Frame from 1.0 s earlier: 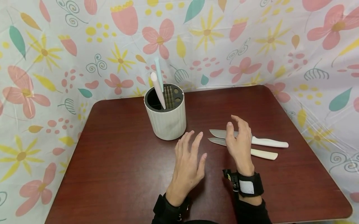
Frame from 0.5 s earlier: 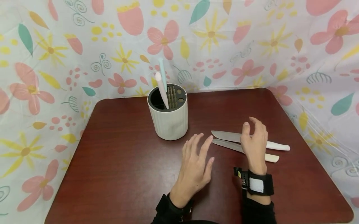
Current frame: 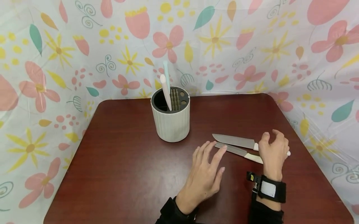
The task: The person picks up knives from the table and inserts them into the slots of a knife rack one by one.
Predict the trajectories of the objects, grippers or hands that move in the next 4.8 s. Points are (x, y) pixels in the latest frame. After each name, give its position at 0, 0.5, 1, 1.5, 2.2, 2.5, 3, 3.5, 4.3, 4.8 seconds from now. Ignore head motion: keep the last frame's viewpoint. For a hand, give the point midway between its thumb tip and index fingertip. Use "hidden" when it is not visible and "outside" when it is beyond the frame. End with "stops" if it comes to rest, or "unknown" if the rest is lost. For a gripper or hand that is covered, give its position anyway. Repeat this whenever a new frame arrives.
large white-handled kitchen knife: (256, 146) (256, 146) (256, 146) (256, 146) (256, 146) (255, 146) (255, 146) (256, 145) (257, 142) (258, 137)
left hand: (230, 157) (233, 160) (235, 162) (237, 166) (240, 173) (240, 174) (243, 179) (242, 178) (240, 174) (238, 169)
right hand: (276, 131) (282, 138) (283, 141) (280, 144) (283, 148) (281, 151) (279, 151) (280, 151) (286, 145) (288, 138)

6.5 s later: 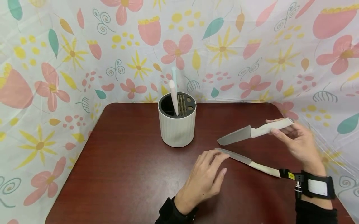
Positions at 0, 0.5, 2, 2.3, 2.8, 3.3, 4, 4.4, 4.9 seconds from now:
large white-handled kitchen knife: (253, 132) (246, 129) (240, 120) (236, 119) (231, 118) (229, 120) (221, 124) (218, 125) (212, 129)
left hand: (233, 163) (228, 158) (222, 145) (221, 142) (223, 136) (226, 131) (228, 122) (227, 117) (224, 114)
right hand: (279, 129) (267, 124) (254, 111) (249, 108) (243, 105) (239, 106) (229, 108) (224, 111) (216, 115)

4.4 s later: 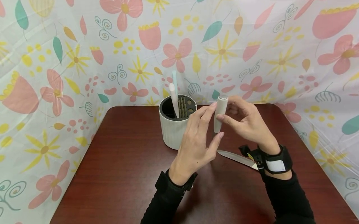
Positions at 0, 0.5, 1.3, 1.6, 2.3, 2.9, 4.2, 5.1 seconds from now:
large white-handled kitchen knife: (218, 127) (211, 131) (207, 134) (206, 136) (203, 140) (201, 140) (199, 131) (193, 127)
left hand: (226, 119) (223, 116) (221, 120) (219, 121) (215, 127) (214, 128) (209, 119) (201, 114)
right hand: (224, 113) (216, 117) (213, 121) (213, 124) (209, 131) (212, 121) (196, 101) (192, 101)

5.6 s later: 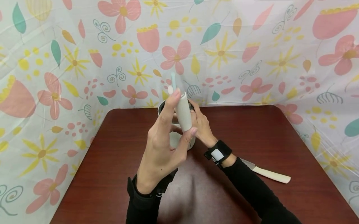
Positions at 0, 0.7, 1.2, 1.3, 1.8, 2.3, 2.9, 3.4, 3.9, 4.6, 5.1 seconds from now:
large white-handled kitchen knife: (186, 128) (184, 118) (184, 106) (184, 104) (183, 95) (183, 90) (182, 85) (181, 81) stops
left hand: (193, 114) (188, 103) (190, 90) (190, 88) (187, 78) (187, 72) (188, 68) (187, 65) stops

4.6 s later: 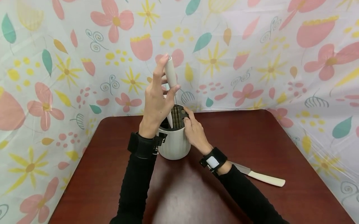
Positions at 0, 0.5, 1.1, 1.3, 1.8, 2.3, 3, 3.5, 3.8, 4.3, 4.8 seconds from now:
large white-handled kitchen knife: (173, 86) (174, 87) (180, 82) hidden hidden hidden hidden hidden (179, 83) stops
left hand: (179, 72) (180, 73) (187, 73) (188, 77) (188, 83) (187, 87) (184, 94) (184, 93) (183, 91) stops

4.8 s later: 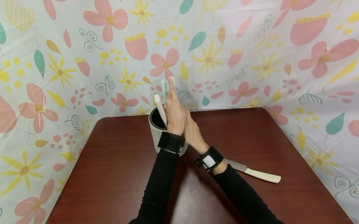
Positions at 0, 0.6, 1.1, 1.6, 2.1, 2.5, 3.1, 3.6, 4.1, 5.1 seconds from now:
large white-handled kitchen knife: (173, 82) (175, 106) stops
left hand: (178, 90) (178, 91) (183, 84) (190, 79) (187, 92) (190, 114) (195, 135) (191, 147) (187, 156) (189, 161)
right hand: (187, 112) (187, 113) (186, 109) (188, 100) (201, 100) (212, 111) (218, 131) (224, 142) (222, 152) (225, 155)

